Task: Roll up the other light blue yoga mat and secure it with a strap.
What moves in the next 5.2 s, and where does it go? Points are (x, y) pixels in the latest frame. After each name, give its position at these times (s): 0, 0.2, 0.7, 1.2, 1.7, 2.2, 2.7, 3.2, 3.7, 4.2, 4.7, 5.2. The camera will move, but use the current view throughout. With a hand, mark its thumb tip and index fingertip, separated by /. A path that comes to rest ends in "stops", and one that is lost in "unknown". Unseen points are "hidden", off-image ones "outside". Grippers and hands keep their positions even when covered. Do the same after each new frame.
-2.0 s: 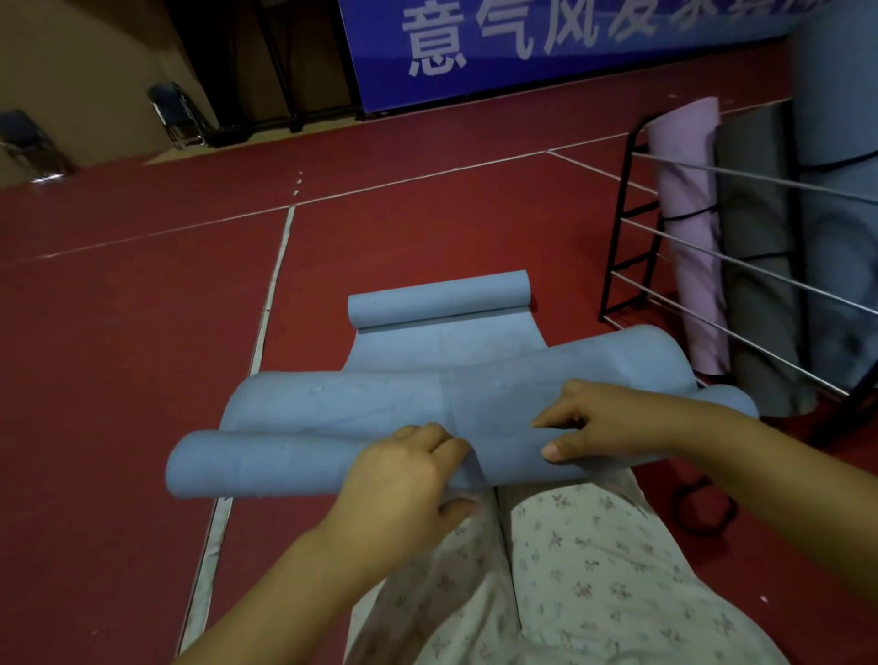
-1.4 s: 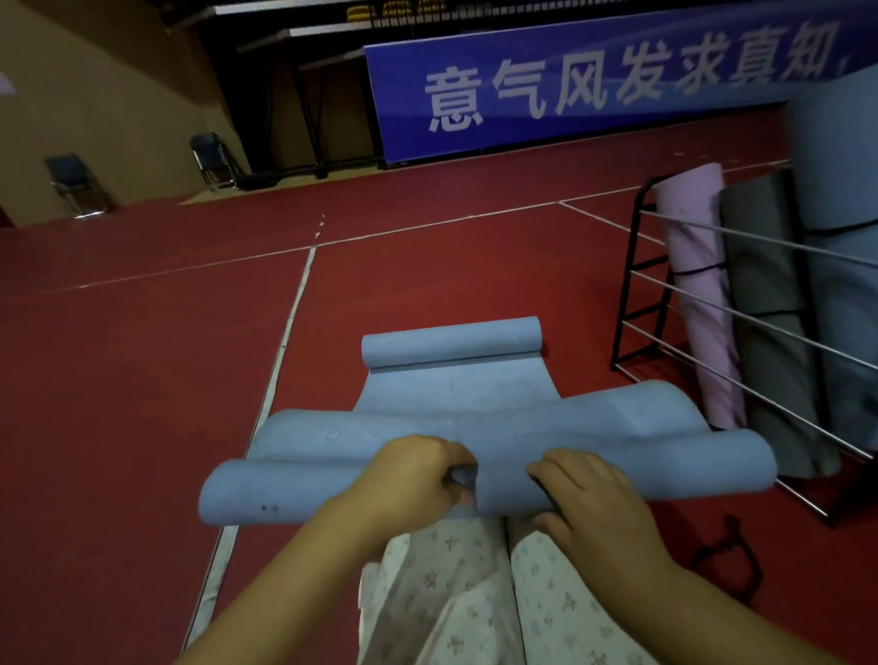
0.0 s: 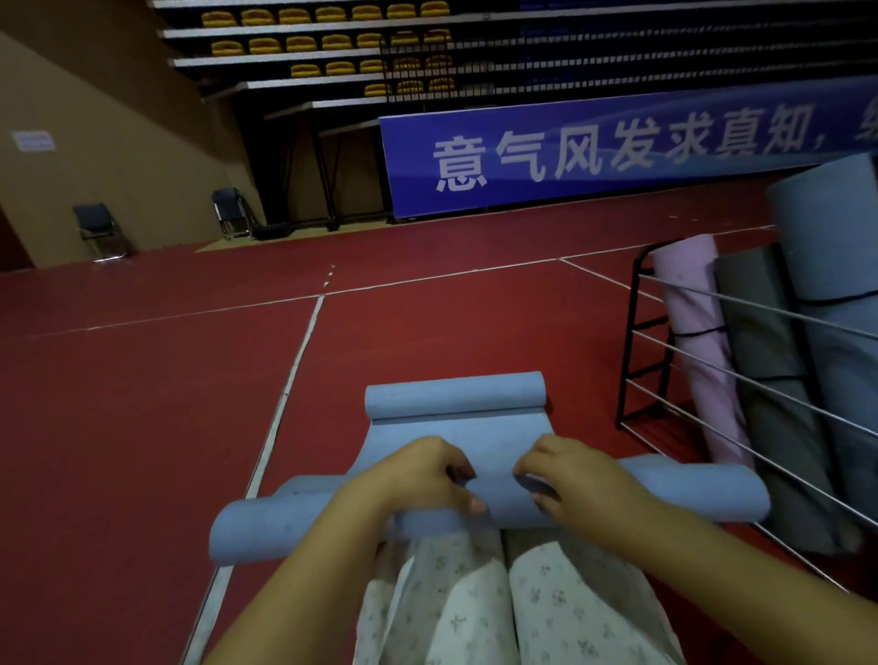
light blue yoga mat: (487, 483) (486, 491) (483, 477) (475, 466) (482, 464) (482, 461) (486, 447) (509, 569) (506, 555) (499, 535) (487, 521) (490, 508)
left hand: (481, 505)/(473, 478) (482, 495)/(475, 481) (481, 479)/(480, 455) (478, 494)/(477, 448) (480, 473)/(478, 448) (477, 474)/(469, 430) (473, 469)/(475, 422) (492, 647)/(493, 581) (492, 584)/(492, 555) (492, 559)/(494, 549) (501, 545)/(501, 505) (498, 500)/(496, 482)
right hand: (528, 489)/(511, 466) (531, 580)/(526, 514) (512, 502)/(505, 460) (509, 477)/(501, 458) (505, 501)/(497, 438) (504, 486)/(502, 427) (507, 461)/(515, 427) (537, 647)/(544, 587) outside/(532, 585) (525, 594)/(507, 532) (525, 533)/(503, 505) (532, 602)/(518, 499)

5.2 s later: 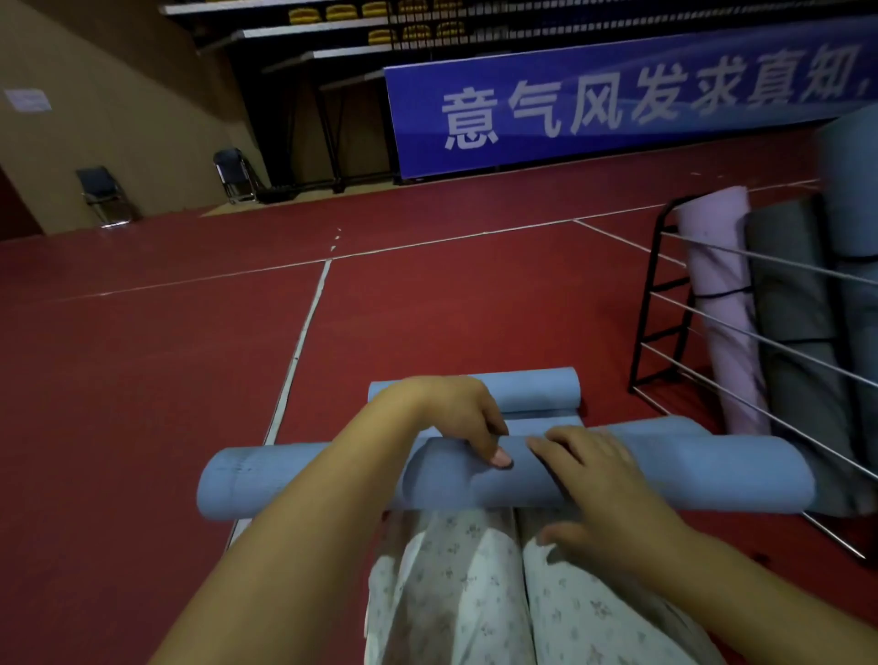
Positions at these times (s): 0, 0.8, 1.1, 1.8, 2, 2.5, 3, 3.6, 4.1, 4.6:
light blue yoga mat: (501, 466) (496, 438) (491, 430) (497, 420) (498, 417) (497, 413) (516, 544) (517, 521) (500, 500) (500, 479)
left hand: (510, 459)/(507, 441) (497, 464)/(494, 404) (498, 444)/(486, 407) (489, 409)/(482, 383) (486, 431)/(477, 390) (479, 441)/(474, 391) (498, 611)/(485, 535) (492, 536)/(494, 505) (493, 497)/(505, 446) (480, 501)/(501, 435)
right hand: (543, 558)/(530, 458) (532, 460)/(515, 421) (530, 439)/(506, 405) (523, 450)/(512, 397) (525, 441)/(511, 396) (527, 433)/(510, 393) (580, 622)/(554, 546) (558, 577)/(519, 487) (530, 546)/(503, 456) (534, 511)/(499, 444)

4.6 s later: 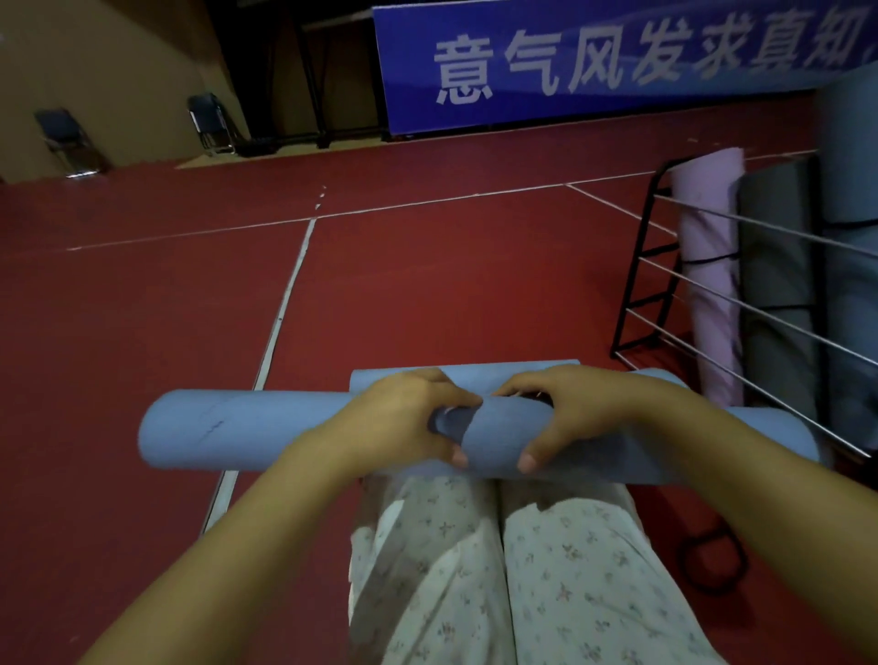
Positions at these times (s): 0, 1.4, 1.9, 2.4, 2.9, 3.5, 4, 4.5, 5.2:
light blue yoga mat: (483, 433) (483, 392) (485, 381) (485, 379) (484, 374) (490, 363) (496, 514) (486, 480) (476, 455)
left hand: (463, 454)/(486, 391) (460, 427)/(468, 373) (472, 388)/(478, 343) (471, 373)/(474, 343) (476, 404)/(467, 341) (454, 396)/(464, 324) (460, 581)/(481, 489) (451, 492)/(476, 443) (456, 425)/(469, 387)
right hand: (516, 464)/(483, 401) (503, 412)/(484, 357) (497, 379)/(483, 338) (507, 412)/(506, 344) (509, 402)/(510, 343) (521, 399)/(511, 323) (553, 599)/(530, 494) (537, 514)/(516, 457) (515, 480)/(481, 408)

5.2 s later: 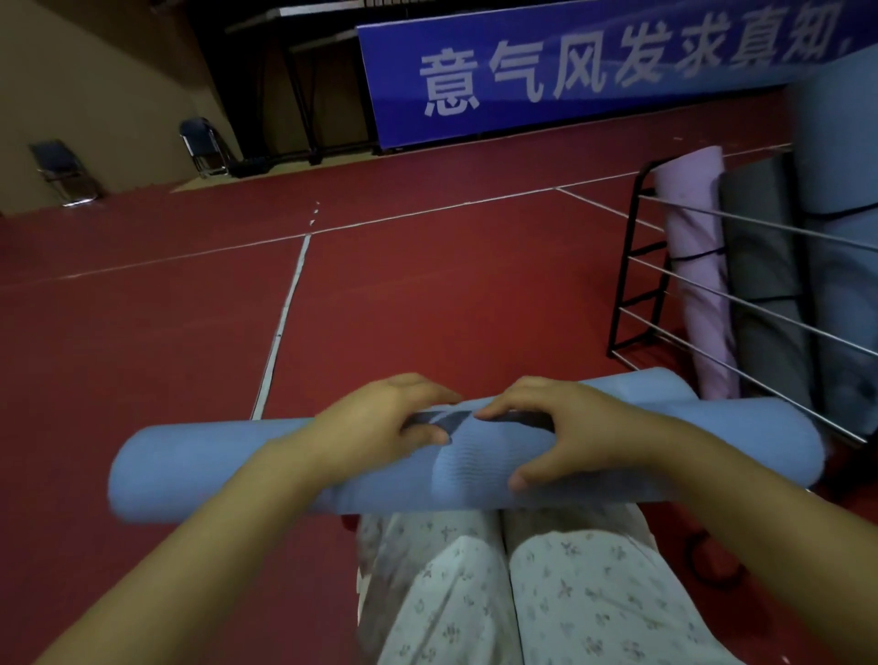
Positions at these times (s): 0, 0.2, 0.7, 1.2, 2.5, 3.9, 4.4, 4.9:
light blue yoga mat: (469, 458) (472, 448) (476, 433) (480, 408) (470, 382) (479, 401) (479, 477) (465, 449)
left hand: (449, 429)/(461, 392) (445, 438)/(488, 423) (478, 438)/(492, 384) (474, 386)/(484, 361) (453, 388)/(460, 339) (433, 439)/(447, 353) (446, 521)/(462, 402) (460, 465)/(492, 390)
right hand: (508, 480)/(472, 412) (509, 457)/(475, 401) (500, 409)/(474, 375) (499, 436)/(480, 376) (490, 374)/(473, 340) (521, 437)/(485, 354) (526, 519)/(485, 432) (516, 454)/(484, 410)

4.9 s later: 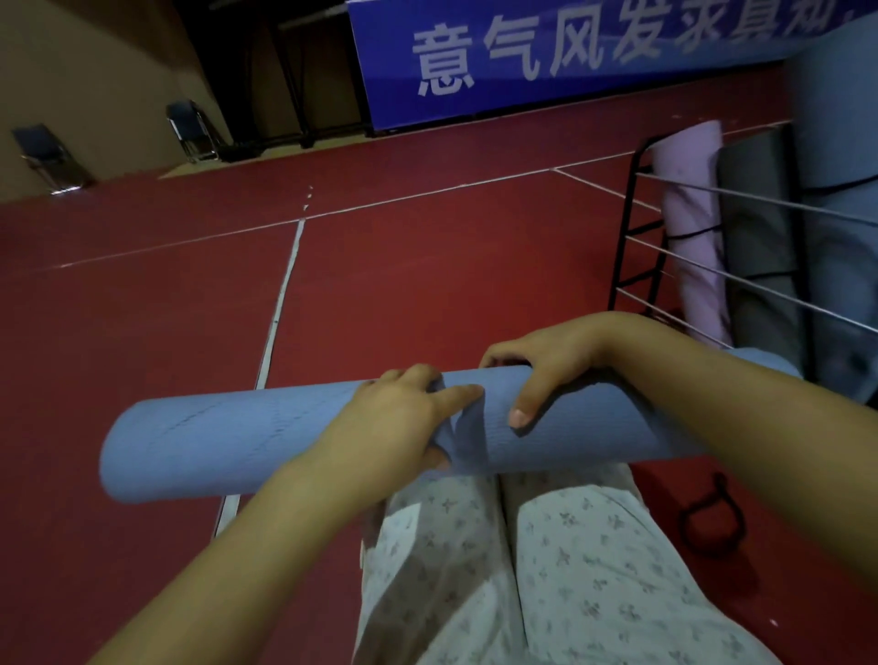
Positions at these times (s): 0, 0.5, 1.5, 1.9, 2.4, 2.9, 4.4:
light blue yoga mat: (464, 425) (467, 406) (456, 372) (458, 365) (452, 359) (456, 356) (466, 433)
left hand: (458, 440)/(489, 366) (444, 408)/(477, 352) (441, 409)/(453, 335) (437, 369)/(453, 318) (433, 353)/(433, 319) (421, 402)/(424, 327) (423, 442)/(448, 394)
right hand: (514, 428)/(481, 388) (505, 405)/(469, 344) (481, 373)/(462, 332) (475, 351)/(461, 302) (470, 388)/(451, 323) (482, 398)/(454, 321) (502, 438)/(460, 378)

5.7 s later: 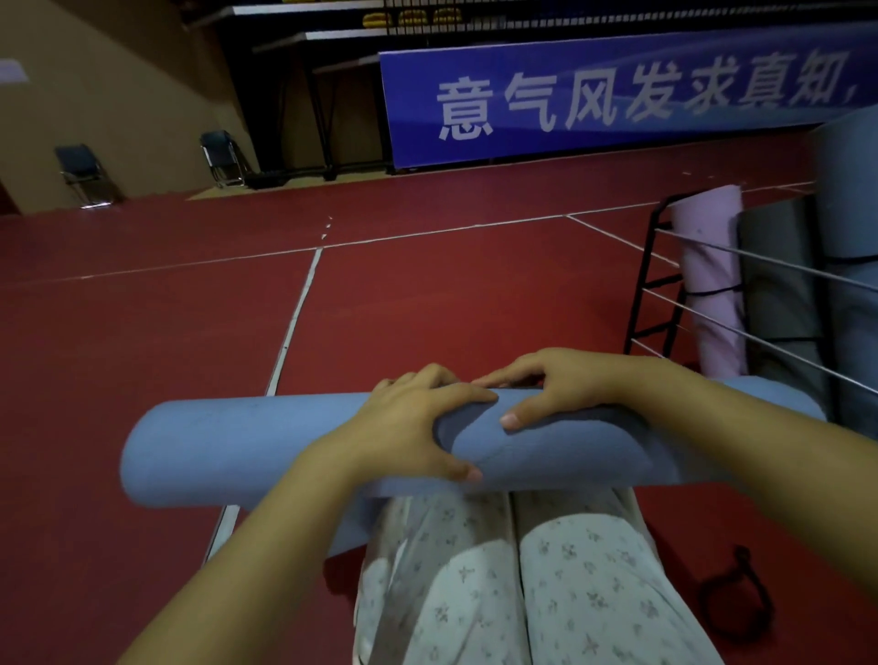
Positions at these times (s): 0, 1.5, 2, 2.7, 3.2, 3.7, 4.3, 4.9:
light blue yoga mat: (477, 441) (475, 405) (514, 522) (505, 494) (484, 471) (479, 458) (500, 431) (497, 420)
left hand: (478, 471)/(497, 388) (451, 449)/(471, 360) (478, 603)/(502, 472) (463, 531)/(492, 445) (475, 475)/(485, 410) (484, 481)/(506, 416) (480, 417)/(493, 378) (472, 379)/(471, 342)
right hand: (498, 425)/(465, 386) (509, 437)/(470, 355) (568, 610)/(503, 461) (537, 516)/(486, 419) (514, 506)/(487, 430) (513, 453)/(485, 403) (499, 419)/(495, 392) (498, 427)/(480, 371)

